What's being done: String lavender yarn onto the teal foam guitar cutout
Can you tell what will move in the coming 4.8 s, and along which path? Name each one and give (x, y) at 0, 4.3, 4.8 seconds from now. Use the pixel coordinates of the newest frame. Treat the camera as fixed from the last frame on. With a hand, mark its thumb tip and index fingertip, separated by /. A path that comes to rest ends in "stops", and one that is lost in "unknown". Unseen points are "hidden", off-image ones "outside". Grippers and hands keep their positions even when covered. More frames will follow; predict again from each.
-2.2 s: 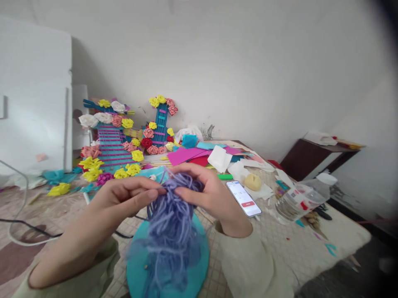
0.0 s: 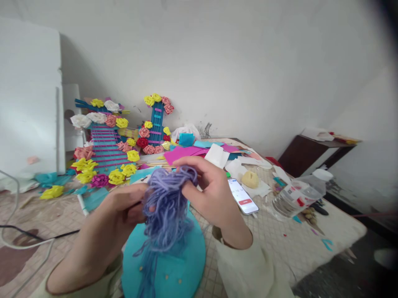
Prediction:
tangled bundle of lavender yarn: (167, 203) (162, 200) (163, 196)
left hand: (144, 189)/(130, 214) (149, 189)/(162, 195) (160, 196)/(165, 186)
right hand: (185, 183)/(173, 166) (167, 184)/(161, 179) (165, 191)/(159, 180)

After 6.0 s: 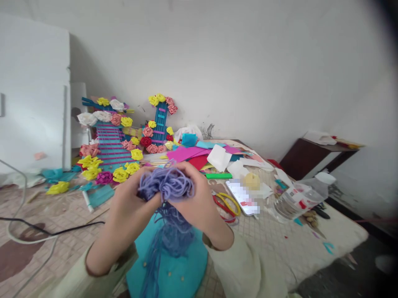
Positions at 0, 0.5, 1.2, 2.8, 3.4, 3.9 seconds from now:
tangled bundle of lavender yarn: (168, 190) (163, 186) (171, 184) (156, 184) (142, 188) (159, 191)
left hand: (161, 189)/(161, 187) (149, 181)/(152, 174) (149, 177)/(147, 172) (143, 190)/(149, 179) (122, 190)/(125, 183) unknown
right hand: (165, 194)/(166, 174) (179, 172)/(176, 163) (196, 170)/(187, 162) (167, 190)/(161, 170) (186, 183)/(177, 152) (179, 174)/(176, 173)

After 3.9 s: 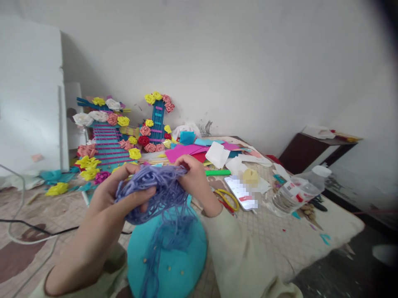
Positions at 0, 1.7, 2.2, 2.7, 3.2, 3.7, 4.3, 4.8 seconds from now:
tangled bundle of lavender yarn: (155, 189) (127, 174) (149, 183) (170, 192) (159, 193) (165, 189) (164, 187) (153, 198)
right hand: (176, 172)/(172, 170) (195, 171)/(182, 155) (182, 179)/(172, 156) (179, 171)/(174, 164) (185, 170)/(173, 166) (184, 170)/(175, 156) (190, 168)/(179, 160) (170, 189)/(166, 174)

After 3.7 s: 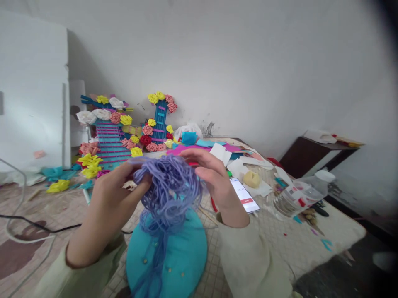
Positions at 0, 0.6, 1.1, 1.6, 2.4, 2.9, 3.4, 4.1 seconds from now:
tangled bundle of lavender yarn: (169, 189) (168, 187) (157, 198) (159, 221) (166, 199) (174, 194) (174, 199) (164, 199)
left hand: (146, 177)/(151, 169) (147, 181)/(143, 187) (140, 177)/(143, 167) (150, 186)/(151, 200) (146, 190)/(140, 204) (159, 197)/(167, 175) (164, 193)/(165, 187) (153, 184)/(145, 196)
right hand: (189, 170)/(180, 156) (194, 168)/(184, 160) (175, 189)/(171, 174) (164, 200)/(167, 196) (190, 173)/(193, 179) (186, 167)/(186, 170) (188, 164)/(188, 175) (180, 180)/(172, 168)

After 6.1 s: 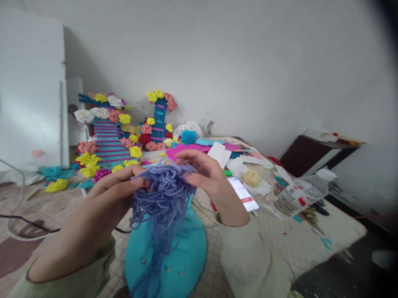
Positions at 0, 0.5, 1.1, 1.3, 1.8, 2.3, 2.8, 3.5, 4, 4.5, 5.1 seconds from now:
tangled bundle of lavender yarn: (164, 197) (165, 223) (162, 210) (159, 218) (154, 225) (157, 225) (161, 224) (159, 222) (158, 231) (155, 239) (160, 235)
left hand: (141, 179)/(149, 183) (162, 203)/(164, 194) (159, 189)/(158, 187) (155, 193)/(158, 188) (155, 195)/(159, 190) (148, 194)/(154, 206) (146, 198)/(150, 208) (142, 195)/(144, 199) (150, 196)/(153, 193) (156, 201)/(160, 196) (156, 217)/(159, 202)
right hand: (185, 176)/(177, 157) (171, 186)/(166, 177) (181, 177)/(179, 179) (173, 185)/(173, 183) (164, 201)/(160, 197) (168, 198)/(166, 198) (177, 186)/(175, 190) (253, 142)/(257, 154) (205, 181)/(199, 177) (167, 212)/(153, 213) (175, 205)/(175, 208)

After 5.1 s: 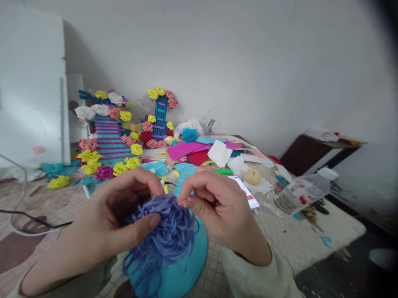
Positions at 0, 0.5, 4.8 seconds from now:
left hand: (160, 213)/(162, 198) (149, 209)/(160, 200) unknown
right hand: (179, 200)/(179, 204) (228, 161)/(227, 167) (178, 234)/(178, 225)

